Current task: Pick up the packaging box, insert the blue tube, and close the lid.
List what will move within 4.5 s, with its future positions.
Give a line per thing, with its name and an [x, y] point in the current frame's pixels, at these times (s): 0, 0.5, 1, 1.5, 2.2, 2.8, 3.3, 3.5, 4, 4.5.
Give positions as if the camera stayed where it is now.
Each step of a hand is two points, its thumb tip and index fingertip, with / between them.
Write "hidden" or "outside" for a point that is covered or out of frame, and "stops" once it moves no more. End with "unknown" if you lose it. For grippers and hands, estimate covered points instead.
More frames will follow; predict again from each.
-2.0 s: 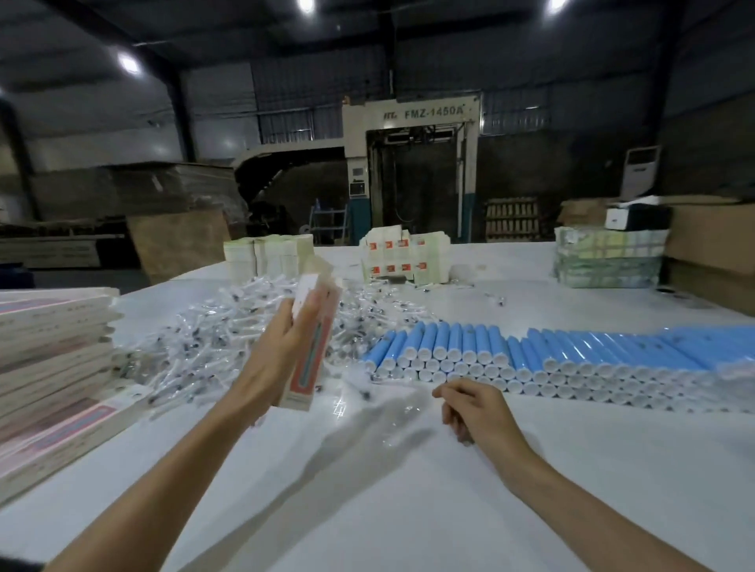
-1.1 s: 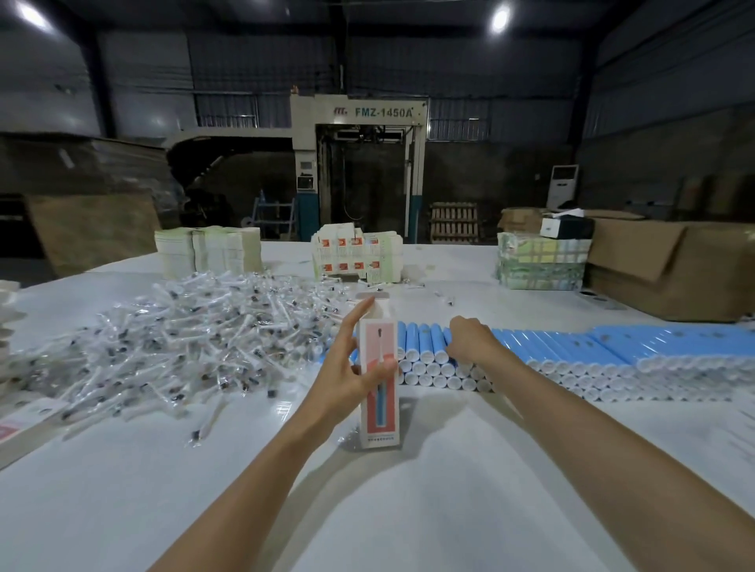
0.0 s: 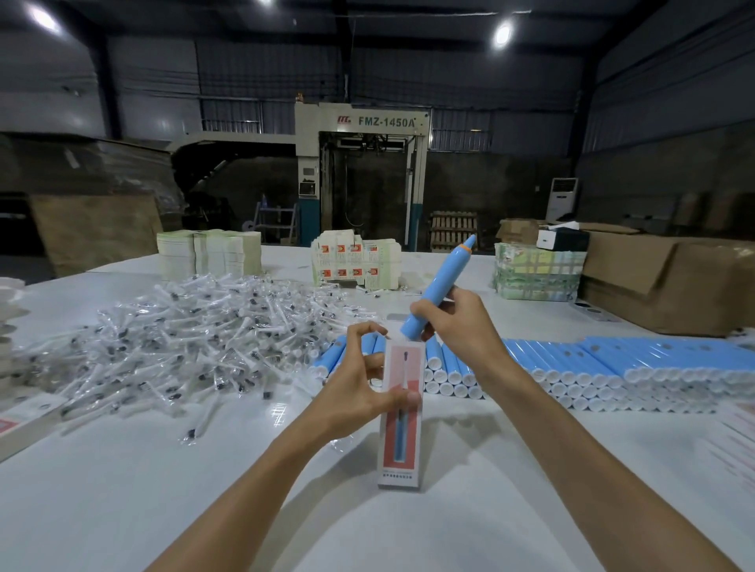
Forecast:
pink and white packaging box: [401, 413] [396, 408] [376, 390] [219, 342] [299, 351] [399, 390] [400, 396] [397, 394] [396, 387] [402, 400]
blue tube: [439, 288] [406, 299] hidden hidden hidden hidden hidden hidden hidden hidden
wrapped white brush head: hidden hidden hidden hidden [338, 311] [417, 299] [399, 314] hidden hidden hidden
left hand: [421, 391]/[383, 336] [416, 385]/[380, 326] [390, 372]/[356, 320] [232, 314]/[180, 255] [317, 329]/[274, 275] [415, 371]/[382, 325] [420, 370]/[377, 311] [416, 370]/[374, 315] [406, 358]/[384, 317] [405, 360]/[391, 326]
right hand: [416, 306]/[421, 311] [392, 313]/[411, 332] [389, 306]/[386, 305] [249, 417]/[245, 390] [333, 310]/[337, 305] [421, 287]/[434, 265] [391, 313]/[398, 310] [388, 316]/[392, 331] [409, 336]/[410, 319] [417, 343]/[408, 335]

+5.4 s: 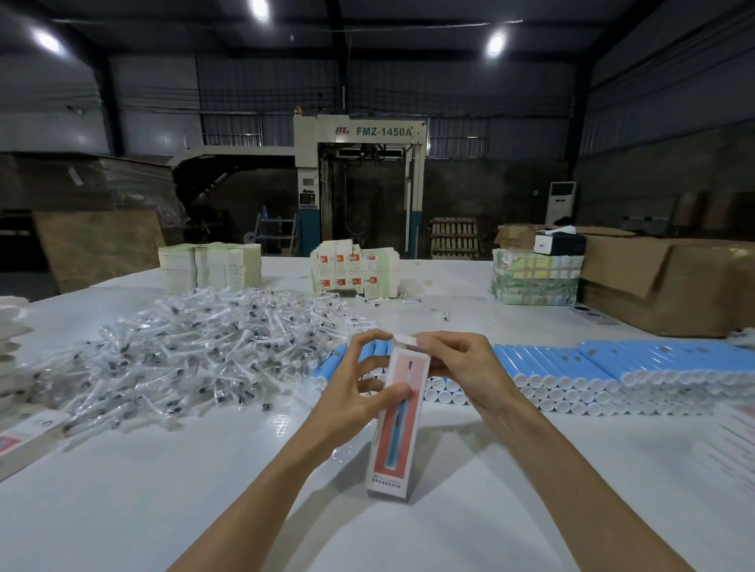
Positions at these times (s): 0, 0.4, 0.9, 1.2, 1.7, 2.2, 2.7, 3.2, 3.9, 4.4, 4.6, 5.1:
pink and white packaging box: [399, 421] [397, 422] [399, 425] [390, 404] [481, 376] outside outside hidden hidden hidden hidden hidden
pink and white packaging box: outside outside outside outside outside outside outside outside outside [200, 314] [318, 332] [379, 373]
left hand: [409, 379]/[387, 334] [407, 376]/[392, 325] [405, 379]/[392, 344] [381, 367]/[357, 344] [402, 384]/[392, 365] [404, 406]/[418, 393] [406, 407]/[423, 399] [276, 384]/[284, 373] outside [209, 333]/[181, 319] [325, 343]/[306, 344] [389, 367]/[383, 366]
right hand: [418, 337]/[407, 339] [421, 346]/[406, 343] [413, 357]/[403, 352] [379, 372]/[398, 356] [491, 402]/[492, 362] outside outside [361, 416]/[356, 428] [362, 421]/[355, 430] [366, 418]/[356, 424] [381, 407]/[370, 411] [431, 343]/[439, 352]

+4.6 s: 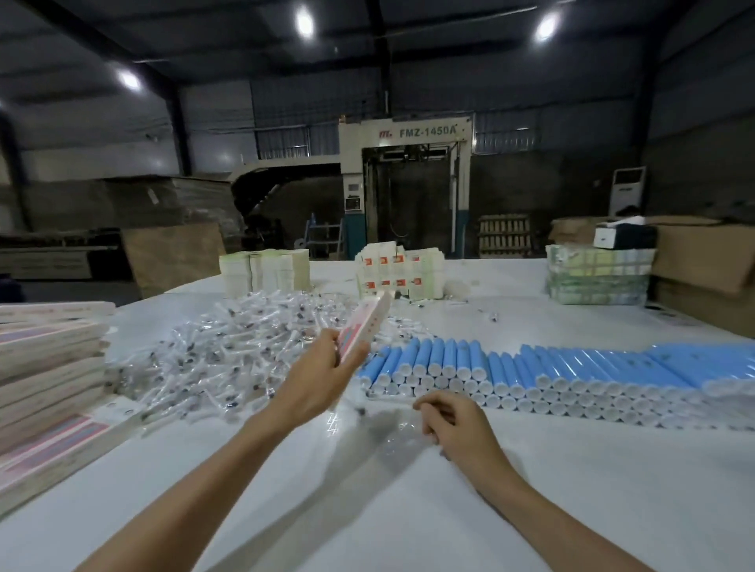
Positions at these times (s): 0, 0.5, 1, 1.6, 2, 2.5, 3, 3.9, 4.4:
pink and white packaging box: [360, 333] [421, 374] [403, 391] [421, 412] [423, 416] [424, 414] [382, 395] [299, 374] [448, 395]
blue tube: hidden hidden [480, 349] [441, 289] [465, 298] [451, 316] hidden hidden hidden
wrapped white brush head: hidden hidden hidden hidden hidden hidden hidden [364, 344] [473, 290]
left hand: [368, 344]/[350, 344] [433, 368]/[427, 368] [424, 374]/[379, 309] [436, 390]/[408, 333] [438, 391]/[409, 347] [443, 392]/[413, 346] [403, 371]/[369, 329] [315, 351]/[280, 326] [463, 370]/[434, 333]
right hand: [425, 410]/[414, 413] [479, 345]/[487, 354] [488, 356]/[492, 351] [417, 302]/[420, 298] [445, 318]/[448, 313] [430, 333]/[441, 285] [427, 316]/[421, 304] [360, 338]/[364, 307] [472, 281]/[488, 265]

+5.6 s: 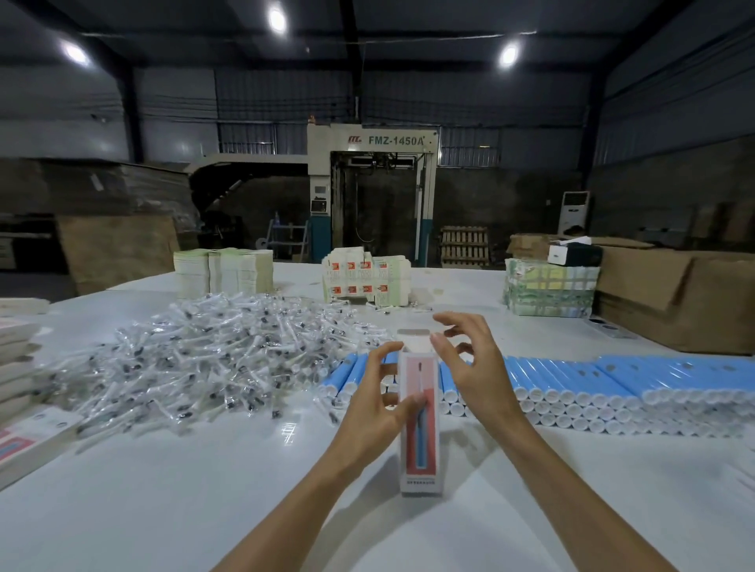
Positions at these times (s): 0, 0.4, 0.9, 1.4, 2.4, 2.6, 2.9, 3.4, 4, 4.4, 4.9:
pink and white packaging box: [420, 420] [410, 418] [414, 433] [413, 436] [412, 452] [413, 450] [416, 447] [404, 407] [650, 424] [745, 500] outside
left hand: [426, 384]/[400, 340] [411, 383]/[393, 345] [418, 391]/[405, 355] [422, 392]/[393, 345] [429, 403]/[418, 351] [429, 401]/[417, 355] [423, 397]/[409, 358] [395, 374]/[368, 352] [434, 432]/[445, 416] [432, 438]/[451, 427] [429, 425]/[444, 415]
right hand: [435, 333]/[430, 320] [413, 362]/[412, 345] [436, 329]/[428, 333] [425, 340]/[412, 355] [435, 366]/[423, 366] [434, 366]/[423, 369] [423, 371]/[415, 365] [393, 387]/[411, 356] [651, 450]/[650, 408] [752, 520]/[745, 488] [615, 443]/[614, 430]

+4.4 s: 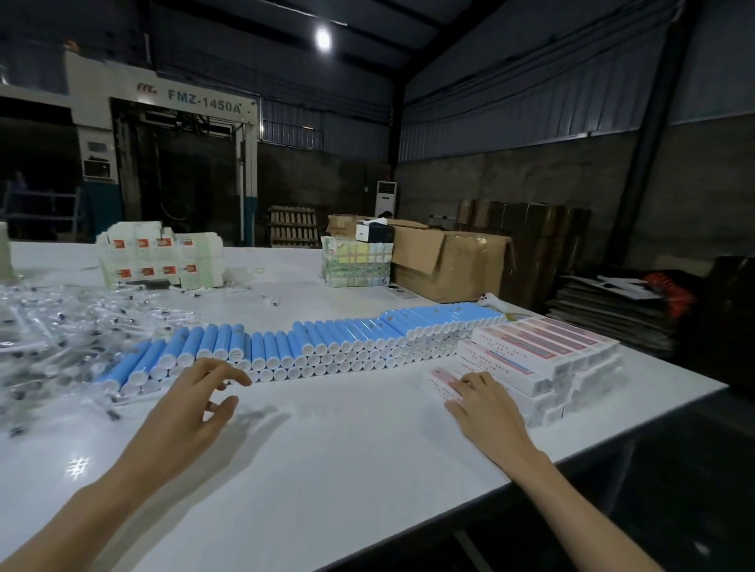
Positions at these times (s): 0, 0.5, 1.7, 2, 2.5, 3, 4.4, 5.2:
pink and white packaging box: [448, 386] [423, 378] stops
pink and white packaging box: hidden hidden outside outside [109, 362] [145, 385] [156, 398] [166, 408]
blue tube: hidden hidden hidden hidden [233, 340] [233, 340] [238, 344] [189, 279]
left hand: [231, 402]/[249, 387] [226, 391]/[241, 377] outside outside [133, 350]/[122, 341] [157, 364]/[149, 365] [179, 384]/[120, 324] [186, 395]/[132, 332]
right hand: [455, 398]/[454, 380] [382, 370]/[383, 361] [204, 428]/[188, 425] [197, 421]/[185, 425] [227, 377]/[216, 377] [227, 333]/[238, 337] [234, 346]/[241, 338] [167, 290]/[181, 283]

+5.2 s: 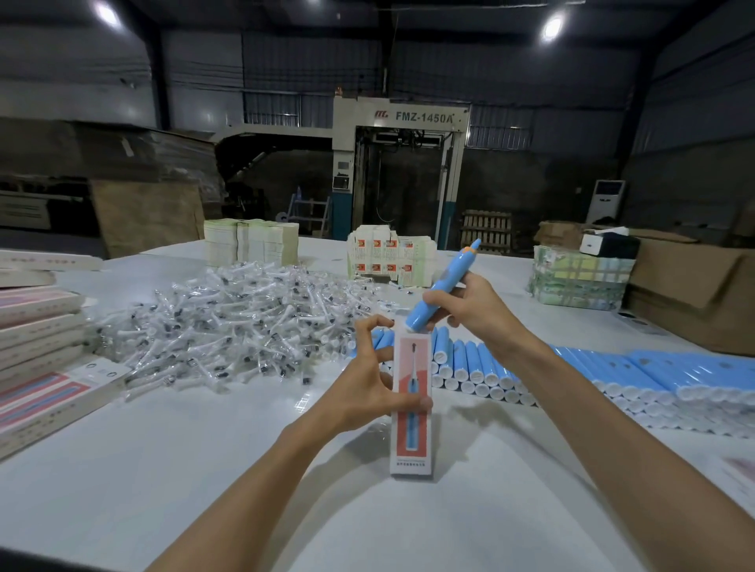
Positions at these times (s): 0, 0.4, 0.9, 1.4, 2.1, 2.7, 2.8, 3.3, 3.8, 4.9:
pink and white packaging box: [412, 403] [412, 396] [371, 376] [272, 341] [336, 367] [455, 379] [451, 381] [451, 384] [441, 388] [441, 402]
blue tube: [442, 287] [428, 294] hidden hidden hidden hidden hidden hidden hidden hidden
wrapped white brush head: hidden hidden hidden hidden [408, 310] [488, 292] [481, 299] hidden hidden hidden
left hand: [430, 397]/[392, 328] [433, 393]/[398, 317] [390, 368]/[357, 297] [285, 331]/[232, 283] [345, 355]/[306, 307] [468, 367]/[434, 315] [463, 369]/[432, 317] [467, 366]/[422, 309] [450, 362]/[434, 319] [456, 364]/[433, 318]
right hand: [422, 294]/[431, 289] [406, 298]/[422, 316] [397, 297]/[390, 298] [316, 387]/[298, 370] [421, 301]/[420, 305] [497, 285]/[511, 274] [484, 290]/[494, 278] [445, 315]/[447, 319] [447, 342]/[450, 326] [463, 322]/[449, 326]

